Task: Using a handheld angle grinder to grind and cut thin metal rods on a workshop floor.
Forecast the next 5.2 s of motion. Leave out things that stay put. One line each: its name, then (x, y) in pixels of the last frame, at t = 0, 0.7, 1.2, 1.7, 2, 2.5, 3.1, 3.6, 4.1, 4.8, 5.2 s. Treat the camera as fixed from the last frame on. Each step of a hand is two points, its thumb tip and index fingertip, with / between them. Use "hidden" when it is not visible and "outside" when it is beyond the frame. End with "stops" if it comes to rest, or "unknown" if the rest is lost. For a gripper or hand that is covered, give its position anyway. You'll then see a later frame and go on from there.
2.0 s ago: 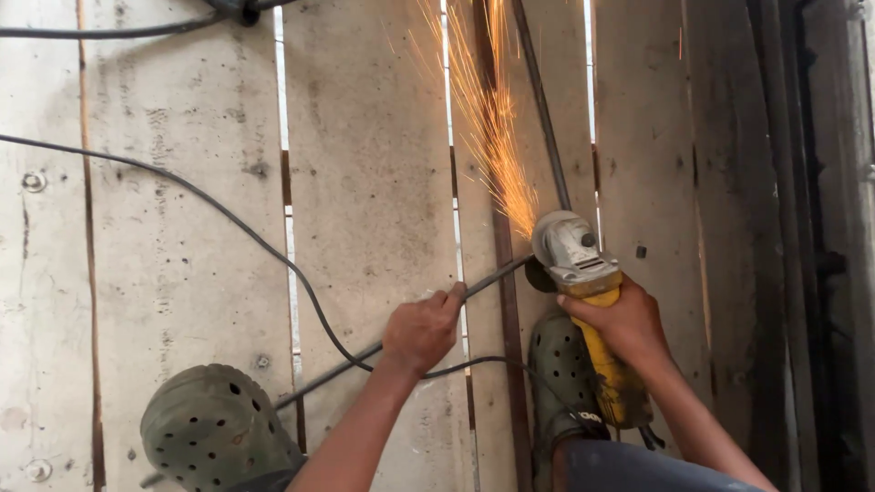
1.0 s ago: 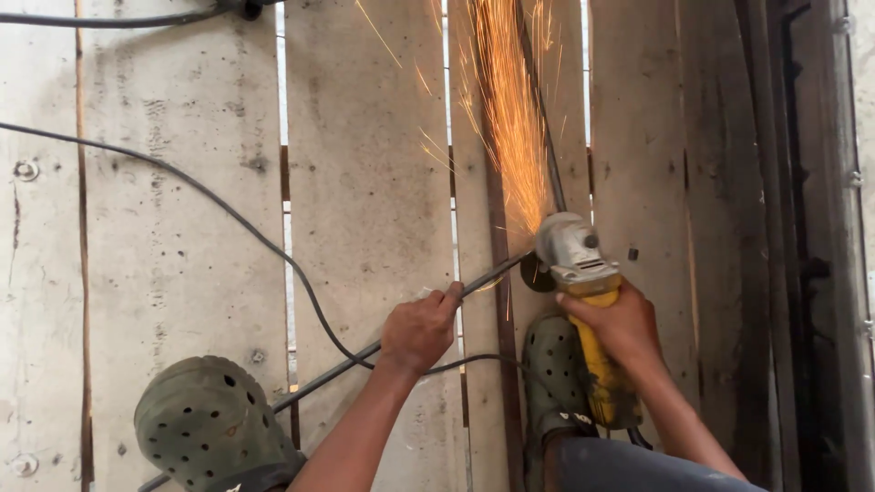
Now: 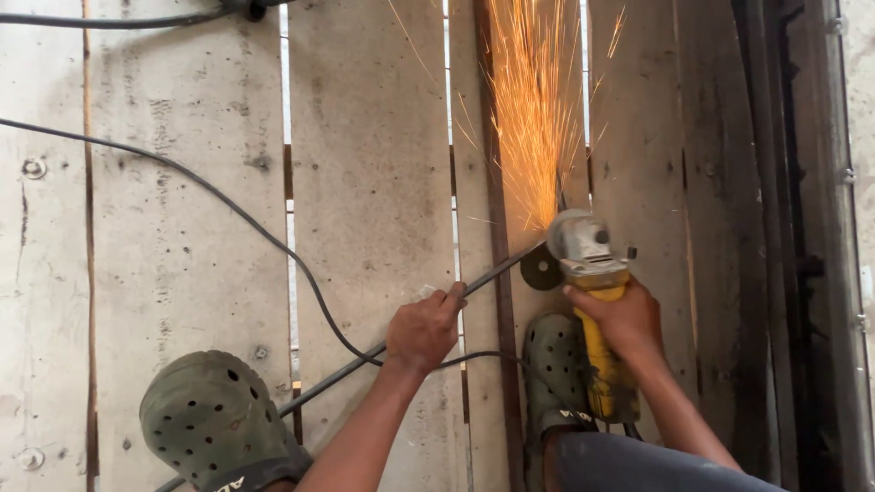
left hand: (461, 305)/(458, 287) (461, 306)/(461, 288) (463, 307)/(461, 289) (464, 305)/(463, 288) (466, 306)/(462, 286) (465, 306)/(462, 290) (465, 299)/(466, 312) stops

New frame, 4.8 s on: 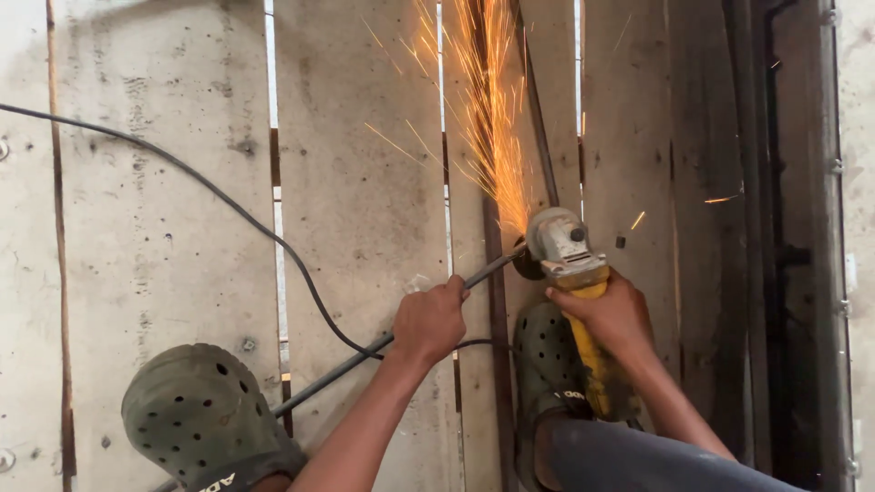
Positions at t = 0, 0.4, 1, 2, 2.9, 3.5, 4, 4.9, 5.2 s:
yellow angle grinder: (582, 299) (587, 296) (587, 297) (590, 300) (586, 293) (588, 295) (602, 288) (596, 296) (592, 302)
left hand: (462, 294)/(456, 299) (464, 297)/(458, 297) (466, 296)/(458, 297) (464, 296)/(462, 292) (465, 294)/(464, 285) stops

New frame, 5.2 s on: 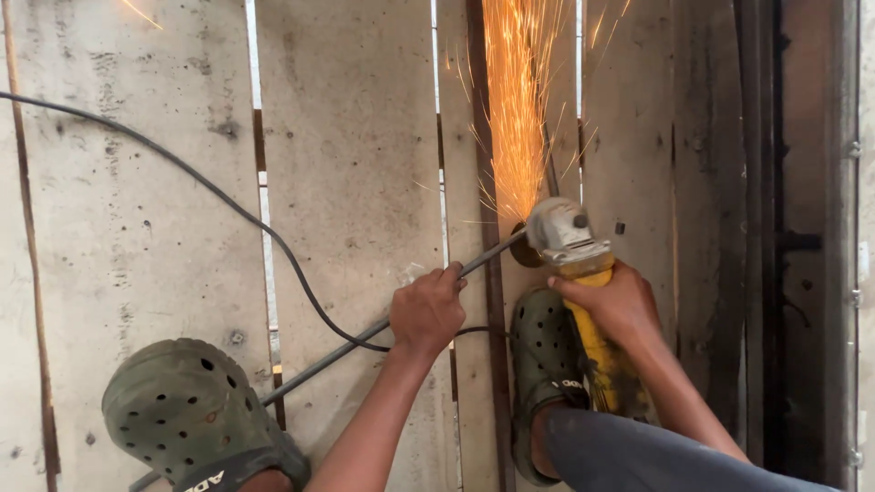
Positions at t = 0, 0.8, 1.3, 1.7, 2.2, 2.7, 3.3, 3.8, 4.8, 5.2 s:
yellow angle grinder: (589, 290) (585, 267) (586, 282) (591, 283) (580, 286) (595, 277) (626, 273) (601, 272) stops
thin gray metal rod: (335, 355) (339, 353) (334, 355) (337, 356) (331, 357) (338, 352) (354, 341) (351, 346) (347, 349) (343, 349)
left hand: (459, 282)/(457, 271) (460, 278)/(460, 269) (458, 278)/(460, 263) (460, 278)/(458, 268) (458, 274)/(459, 263) (455, 277)/(459, 263) (461, 277)/(457, 260) (463, 267)/(459, 298) (465, 261)/(455, 286) (463, 255)/(452, 282)
right hand: (551, 289)/(575, 277) (555, 262)/(581, 251) (553, 276)/(576, 265) (550, 281)/(575, 267) (553, 277)/(575, 265) (556, 277)/(579, 269) (591, 259)/(611, 257) (574, 267)/(594, 261) (563, 275)/(584, 262) (563, 266)/(581, 260)

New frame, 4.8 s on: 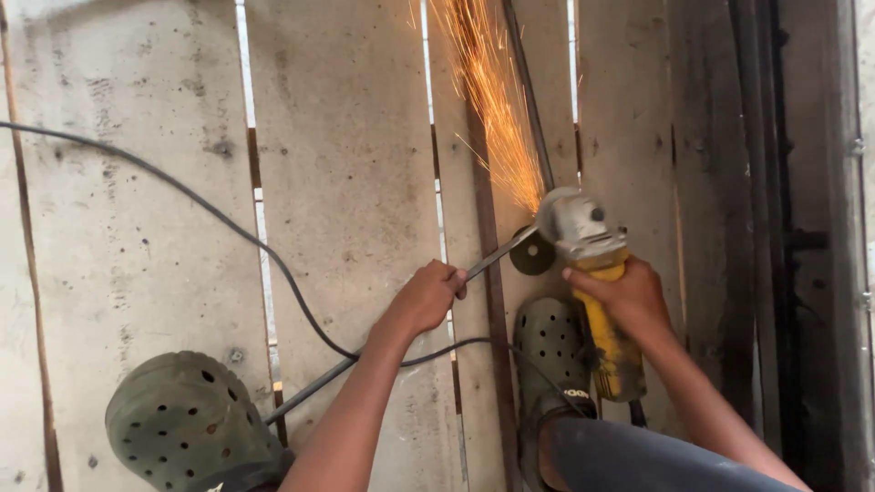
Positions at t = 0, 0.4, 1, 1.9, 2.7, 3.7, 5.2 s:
yellow angle grinder: (600, 280) (599, 274) (613, 269) (609, 275) (598, 288) (592, 290) (602, 298)
left hand: (464, 270)/(456, 296) (462, 264)/(453, 292) (470, 278)/(467, 289) (473, 279)/(468, 288) (474, 281)/(470, 284) (476, 281)/(471, 273) (470, 279)/(461, 282)

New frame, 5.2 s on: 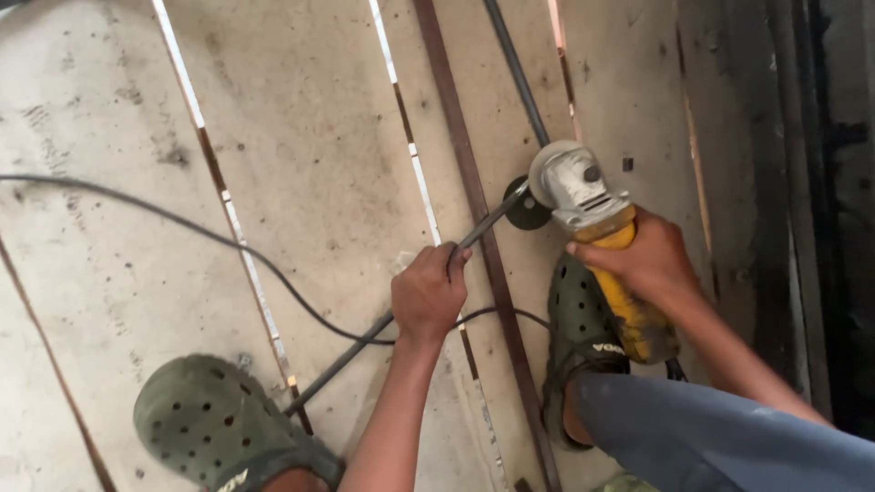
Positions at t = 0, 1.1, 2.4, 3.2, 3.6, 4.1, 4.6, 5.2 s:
left hand: (463, 248)/(455, 253) (470, 238)/(463, 247) (470, 250)/(464, 245) (471, 238)/(464, 230) (478, 238)/(474, 255) (479, 241)/(473, 250) (476, 248)/(478, 249) (471, 256)/(476, 247)
right hand: (574, 252)/(598, 229) (571, 247)/(594, 213) (570, 244)/(594, 220) (569, 248)/(591, 219) (569, 244)/(594, 212) (578, 235)/(605, 211) (574, 241)/(598, 216) (571, 242)/(594, 216)

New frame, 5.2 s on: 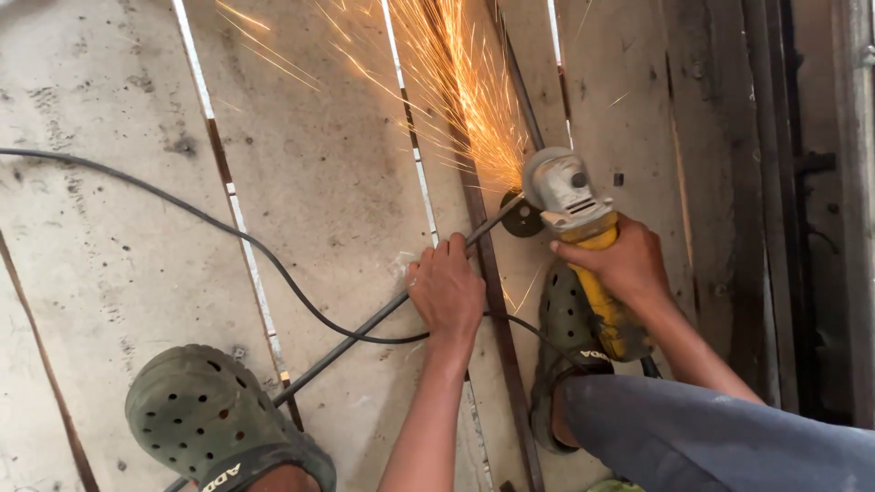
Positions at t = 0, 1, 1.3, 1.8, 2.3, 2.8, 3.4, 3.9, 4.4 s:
thin gray metal rod: (347, 343) (347, 340) (346, 341) (335, 350) (336, 347) (329, 354) (329, 350) (334, 346) (327, 352)
left hand: (458, 263)/(463, 255) (458, 250)/(451, 262) (452, 248)/(451, 258) (449, 242)/(451, 269) (448, 246)/(451, 252) (453, 250)/(455, 248) (452, 254)/(453, 244) (447, 260)/(453, 244) (453, 255)/(452, 244)

